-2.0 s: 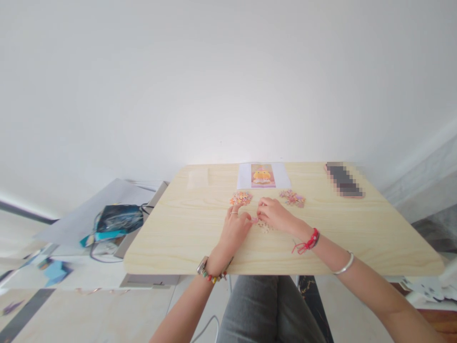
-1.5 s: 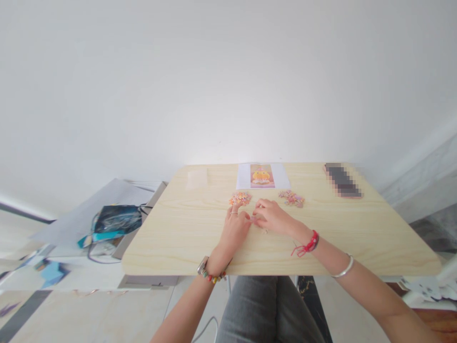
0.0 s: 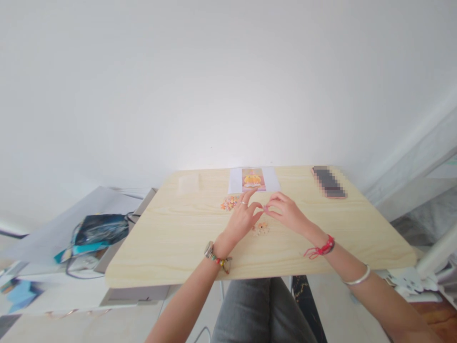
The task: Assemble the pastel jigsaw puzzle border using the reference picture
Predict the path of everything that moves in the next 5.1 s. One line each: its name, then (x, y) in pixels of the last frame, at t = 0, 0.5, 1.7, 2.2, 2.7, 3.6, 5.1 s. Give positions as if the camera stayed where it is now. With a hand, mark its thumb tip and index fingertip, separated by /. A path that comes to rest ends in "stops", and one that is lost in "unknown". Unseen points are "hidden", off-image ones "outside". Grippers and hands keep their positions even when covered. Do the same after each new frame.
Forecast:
small pink puzzle piece: (264, 209) (287, 200) hidden hidden hidden hidden hidden
left hand: (261, 212)/(262, 209) (284, 201)/(284, 200) (254, 222)/(254, 220) (229, 209)/(229, 209) (233, 226)/(233, 222) (250, 219)/(249, 225) (227, 209)/(227, 210)
right hand: (267, 211)/(265, 210) (288, 201)/(289, 203) (261, 219)/(260, 218) (233, 206)/(234, 206) (251, 212)/(247, 214) (256, 218)/(254, 223) (235, 206)/(234, 208)

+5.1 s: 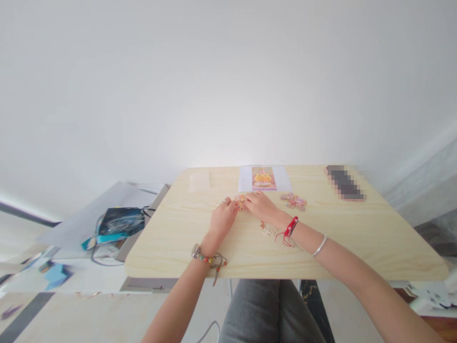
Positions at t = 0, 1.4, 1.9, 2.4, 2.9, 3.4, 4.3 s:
small red-orange puzzle piece: hidden (257, 222) (253, 216) (259, 211) (236, 201) hidden hidden
left hand: (237, 207)/(237, 208) (255, 223)/(253, 225) (249, 218)/(249, 220) (254, 213)/(255, 213) (234, 202)/(234, 205) (254, 224)/(255, 220) (263, 221)/(265, 216)
right hand: (245, 204)/(244, 206) (262, 219)/(263, 222) (259, 217)/(258, 219) (265, 212)/(264, 213) (243, 201)/(246, 204) (276, 223)/(273, 223) (271, 218)/(269, 218)

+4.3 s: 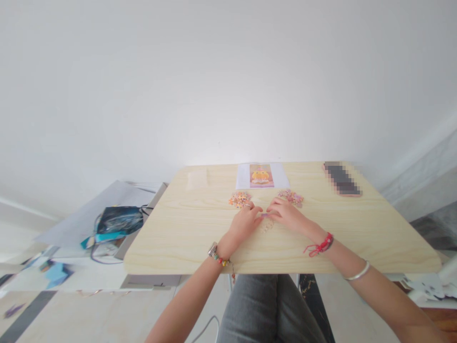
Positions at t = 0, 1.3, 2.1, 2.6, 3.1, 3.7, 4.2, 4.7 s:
small purple puzzle piece: (264, 215) (290, 193) hidden hidden hidden hidden hidden hidden
left hand: (260, 218)/(262, 212) (292, 197)/(288, 194) (265, 230)/(263, 225) (267, 223)/(268, 223) (271, 220)/(271, 218) (288, 195)/(286, 192) (255, 236)/(254, 229) (259, 224)/(258, 229)
right hand: (269, 215)/(267, 215) (297, 194)/(297, 200) (271, 222)/(270, 224) (275, 221)/(272, 220) (279, 216)/(278, 221) (300, 194)/(298, 198) (270, 229)/(264, 227) (263, 220)/(262, 224)

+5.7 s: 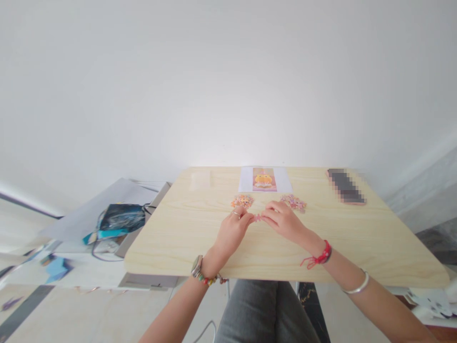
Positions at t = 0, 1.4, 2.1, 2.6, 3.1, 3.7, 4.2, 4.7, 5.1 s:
pile of pastel pink-purple puzzle pieces: (294, 203) (294, 203) (294, 203) (294, 203) (280, 204) (278, 207) (272, 205) (275, 209) (275, 211)
left hand: (254, 219)/(252, 220) (269, 205)/(270, 205) (284, 202)/(281, 200) (273, 207)/(273, 201) (272, 211)/(271, 204) (274, 221)/(280, 208) (271, 224)/(278, 211) (271, 227)/(277, 213) (266, 233)/(270, 220)
right hand: (263, 217)/(263, 221) (294, 197)/(293, 196) (296, 197)/(296, 201) (297, 200)/(295, 188) (282, 212)/(277, 205) (290, 223)/(281, 210) (281, 221)/(271, 211) (282, 221)/(274, 212) (285, 225)/(277, 218)

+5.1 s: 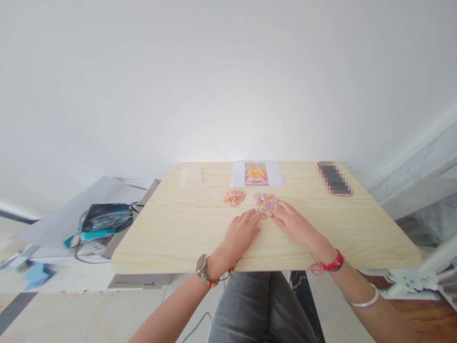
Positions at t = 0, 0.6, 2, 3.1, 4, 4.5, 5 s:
left hand: (258, 227)/(262, 214) (259, 233)/(262, 215) (266, 216)/(265, 202) (265, 234)/(266, 217) (254, 234)/(255, 221) (251, 226)/(255, 218) (254, 230)/(259, 223)
right hand: (277, 219)/(269, 211) (281, 223)/(272, 212) (272, 213)/(266, 203) (278, 222)/(271, 215) (283, 218)/(277, 216) (286, 204)/(282, 202) (286, 211)/(286, 213)

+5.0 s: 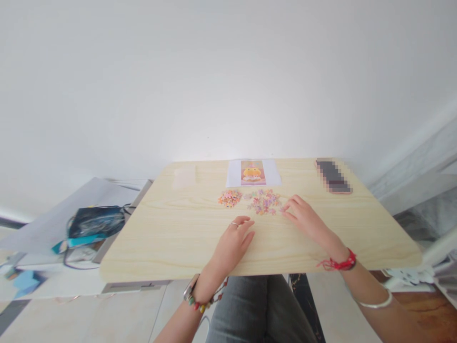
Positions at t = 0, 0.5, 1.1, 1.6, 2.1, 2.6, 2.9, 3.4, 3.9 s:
small pinkish puzzle border piece: (281, 210) (263, 227) (261, 228) (260, 231) (258, 230) (254, 228) stops
left hand: (251, 232)/(256, 224) (246, 236)/(250, 229) (257, 235)/(257, 230) (254, 232)/(256, 231) (253, 230)/(255, 230) (248, 227)/(250, 228) (243, 229)/(246, 224) stops
right hand: (284, 211)/(284, 213) (265, 226)/(267, 227) (268, 227)/(265, 229) (264, 232)/(262, 235) (261, 231)/(260, 232) (258, 228)/(255, 228) (287, 212)/(282, 210) (285, 204)/(285, 207) (288, 203)/(287, 204)

